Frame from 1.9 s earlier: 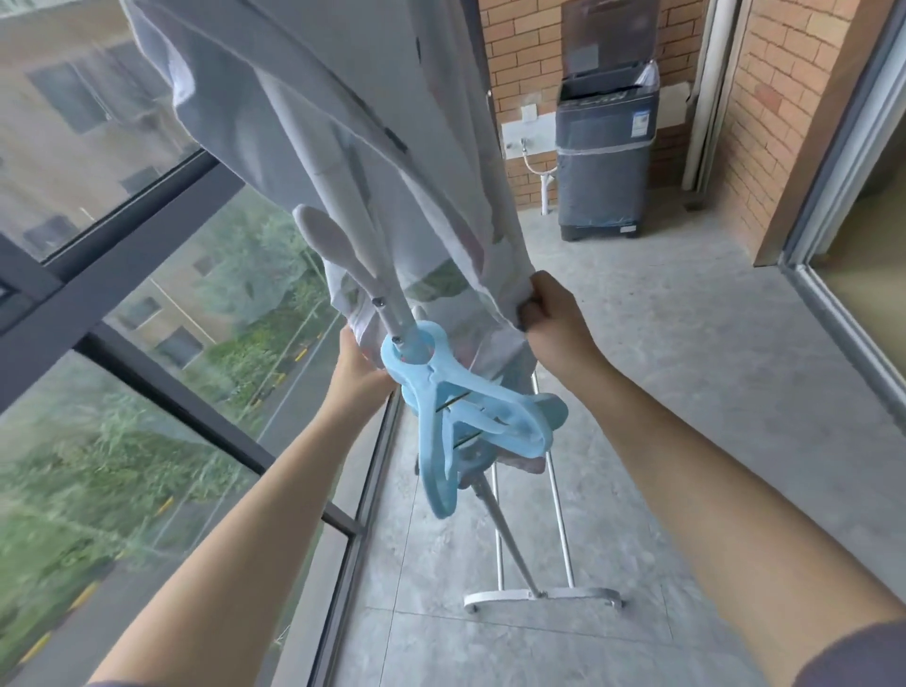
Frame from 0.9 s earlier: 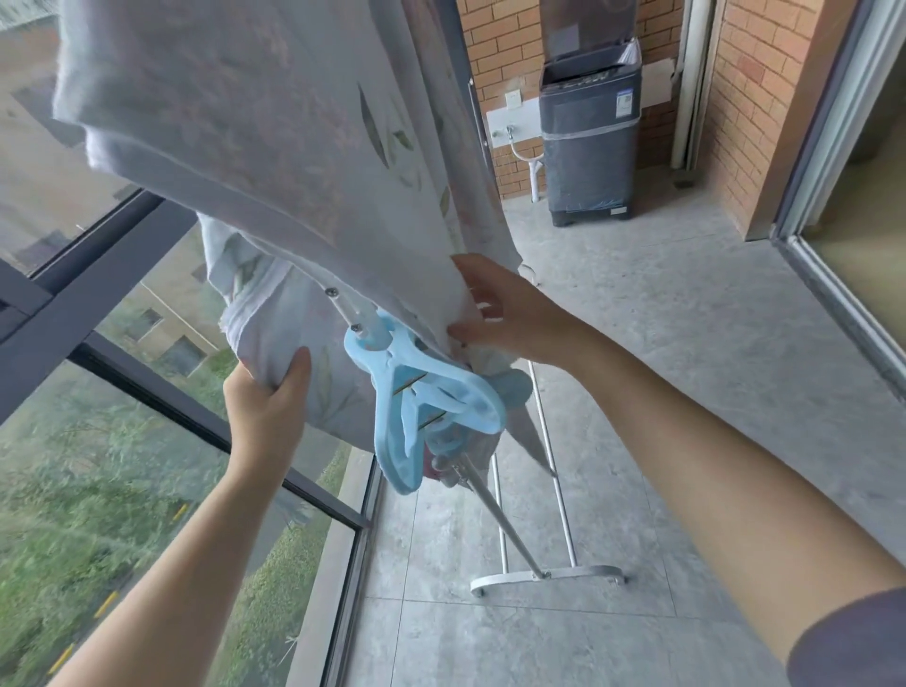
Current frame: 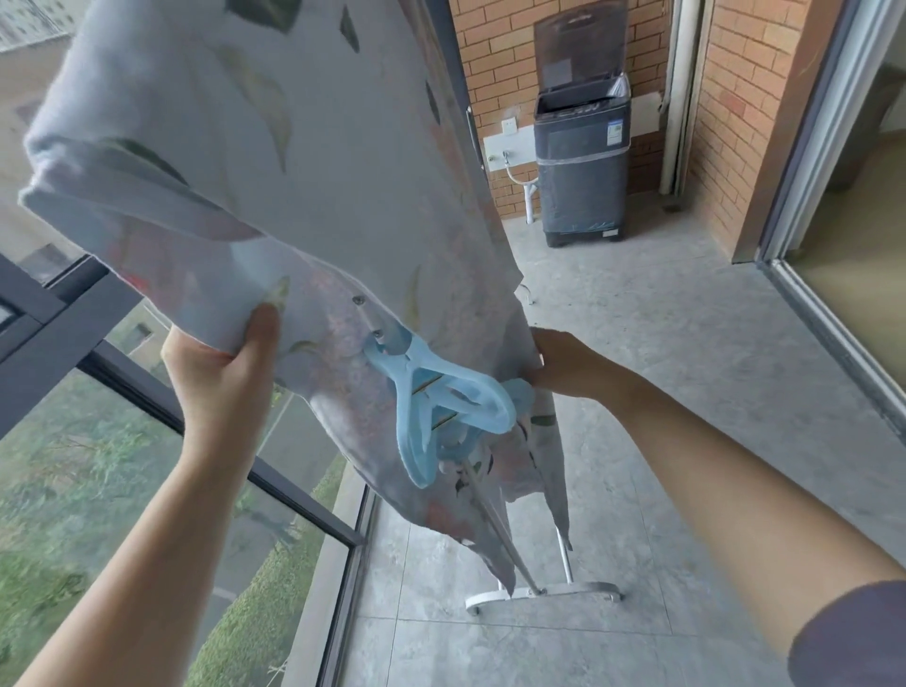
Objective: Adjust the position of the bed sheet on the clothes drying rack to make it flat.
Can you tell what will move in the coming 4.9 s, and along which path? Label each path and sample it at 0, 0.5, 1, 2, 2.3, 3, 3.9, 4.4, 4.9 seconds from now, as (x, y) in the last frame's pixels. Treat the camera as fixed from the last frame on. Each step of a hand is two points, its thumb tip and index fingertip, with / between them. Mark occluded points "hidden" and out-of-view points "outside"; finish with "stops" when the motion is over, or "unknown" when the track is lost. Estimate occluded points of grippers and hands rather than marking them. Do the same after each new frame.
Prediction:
floral bed sheet: (319, 212) (343, 214) (303, 233) (355, 220) (352, 206) (421, 143) (438, 149) (414, 213) (420, 208)
left hand: (261, 306)/(258, 309) (258, 290)/(253, 286) (203, 246)/(175, 286) (248, 227)/(255, 118) (235, 200)/(235, 122) (279, 264)/(278, 231) (517, 336)/(503, 357) (613, 470)/(595, 492) (570, 410)/(549, 458)
right hand: (512, 381)/(504, 349) (391, 239)/(404, 138) (253, 159)/(267, 62) (364, 166)/(342, 155) (338, 216)/(286, 117) (410, 235)/(398, 225) (510, 177)/(512, 151) (521, 263)/(528, 251) (522, 262)/(517, 263)

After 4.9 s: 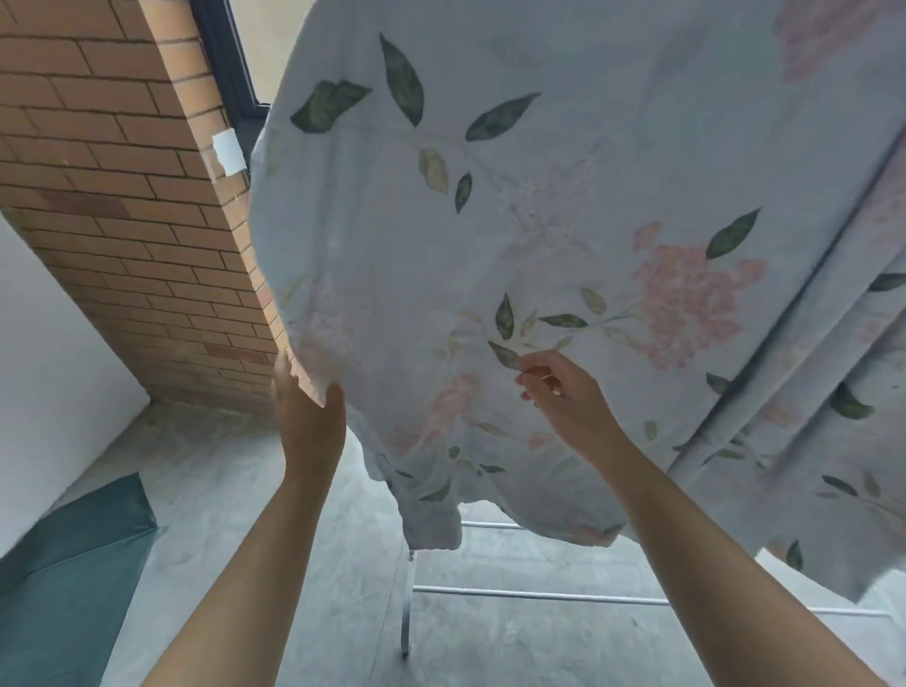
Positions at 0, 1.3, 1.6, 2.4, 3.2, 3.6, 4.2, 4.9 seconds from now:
floral bed sheet: (595, 269) outside outside outside outside outside outside outside
left hand: (337, 385)/(302, 361) outside outside outside outside outside outside outside
right hand: (525, 376)/(517, 366) outside outside outside outside outside outside outside

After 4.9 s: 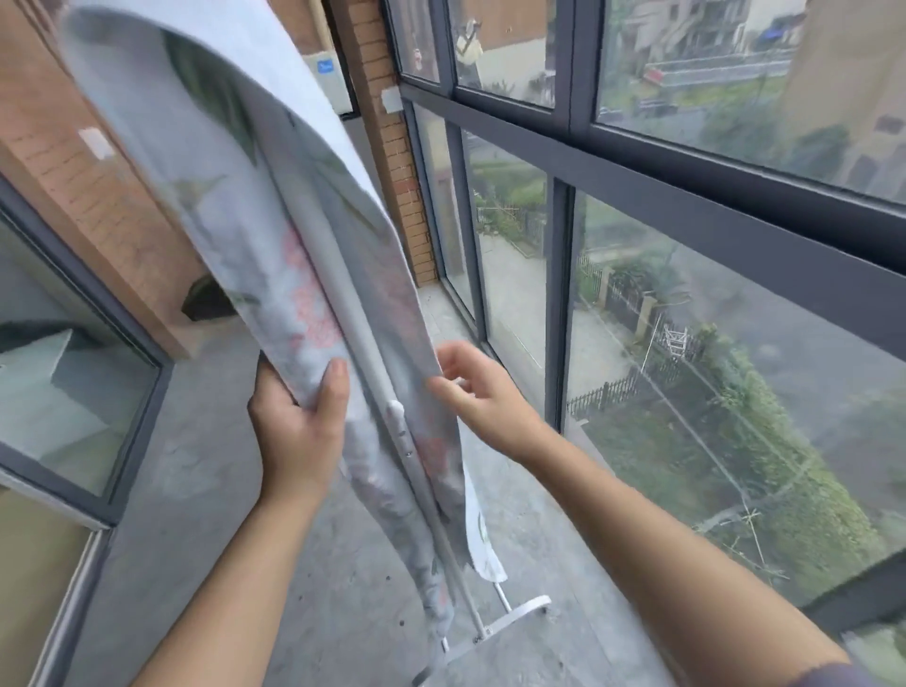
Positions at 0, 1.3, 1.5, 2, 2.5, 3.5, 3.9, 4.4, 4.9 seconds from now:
floral bed sheet: (290, 241) (342, 213) (382, 213) (400, 200) (392, 193) (376, 180) (375, 186) stops
left hand: (335, 356)/(309, 330) outside outside outside outside outside outside outside outside
right hand: (431, 376)/(424, 370) outside outside outside outside outside outside outside outside

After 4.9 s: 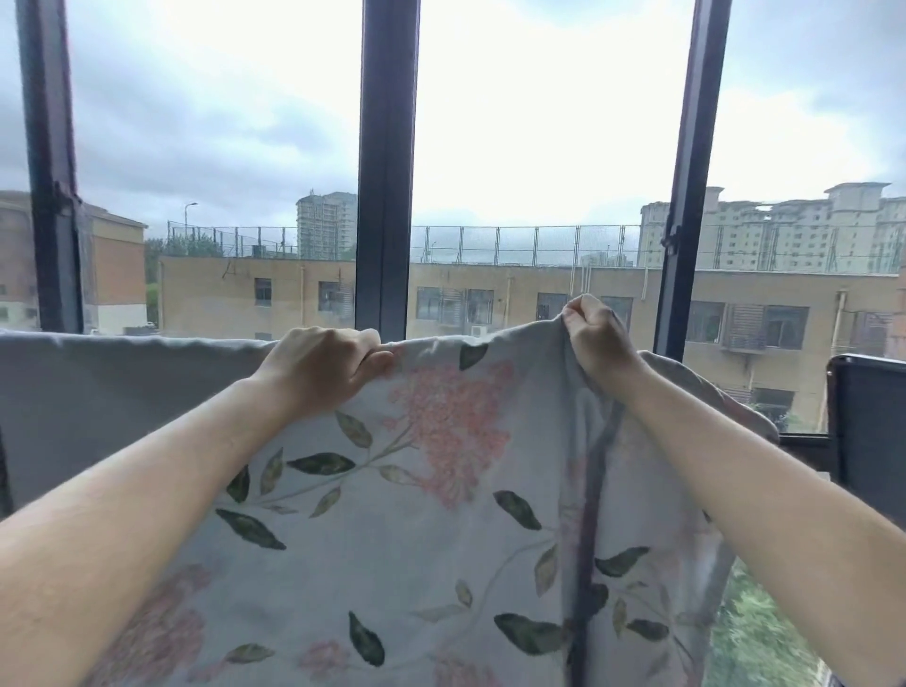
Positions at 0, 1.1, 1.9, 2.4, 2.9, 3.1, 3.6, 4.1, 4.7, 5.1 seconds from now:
floral bed sheet: (382, 517) (99, 533) outside outside outside outside outside (176, 534) (274, 530) (299, 528)
left hand: (396, 351)/(368, 356) (2, 333)/(32, 339) outside outside outside outside outside (164, 343)/(163, 337) (196, 334)/(173, 360) (283, 344)/(253, 354)
right hand: (569, 307)/(559, 319) (145, 344)/(169, 338) outside outside (17, 317)/(30, 359) (99, 343)/(90, 351) (165, 322)/(176, 327) (400, 361)/(402, 359) (495, 367)/(496, 365) (520, 334)/(532, 340)

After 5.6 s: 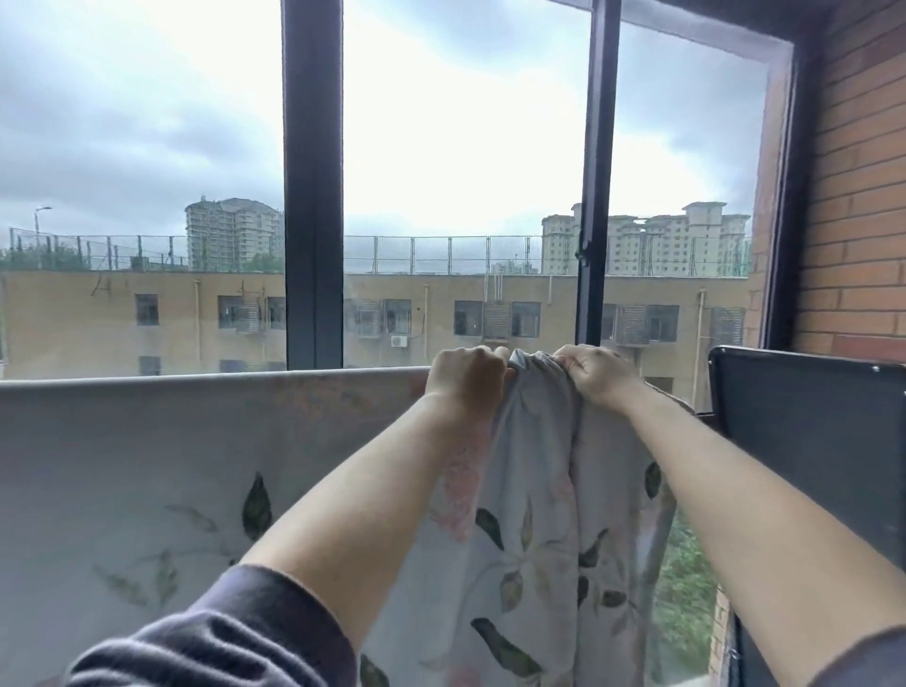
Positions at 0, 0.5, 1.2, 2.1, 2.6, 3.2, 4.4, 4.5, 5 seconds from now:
floral bed sheet: (396, 567) (438, 546) (443, 540) (448, 533) (330, 551) (222, 583) (552, 484) (553, 483) (538, 465)
left hand: (495, 360)/(497, 353) (523, 352)/(507, 365) (523, 356)/(521, 350) (520, 355)/(512, 349) (406, 367)/(385, 364) (266, 372)/(244, 375) (617, 351)/(606, 359) (614, 350)/(601, 358) (557, 256)/(544, 281)
right hand: (558, 355)/(549, 362) (588, 358)/(577, 359) (617, 373)/(597, 364) (600, 356)/(582, 362) (476, 361)/(484, 375) (394, 367)/(396, 360) (688, 342)/(671, 337) (691, 326)/(676, 323) (647, 293)/(626, 291)

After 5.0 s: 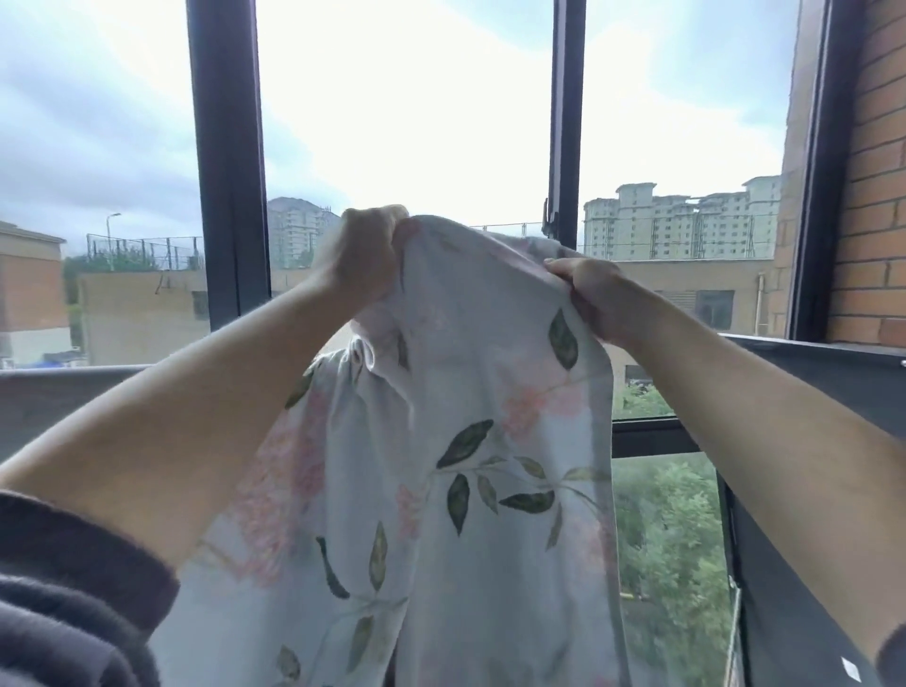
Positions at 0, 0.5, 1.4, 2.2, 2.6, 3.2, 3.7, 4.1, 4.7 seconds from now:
floral bed sheet: (382, 489) (430, 479) (622, 492) (517, 474) (239, 492) (176, 533) (245, 582) (259, 625) (252, 609)
left hand: (407, 218)/(396, 252) (472, 323)/(480, 331) (716, 364)/(720, 367) (536, 254)/(515, 265) unknown
right hand: (543, 265)/(521, 263) (593, 290)/(571, 297) (805, 392)/(762, 379) (680, 427)/(652, 420) (371, 411)/(381, 397) (376, 472)/(381, 481) (523, 369)/(524, 414) (531, 412)/(534, 427) (525, 325)/(509, 325)

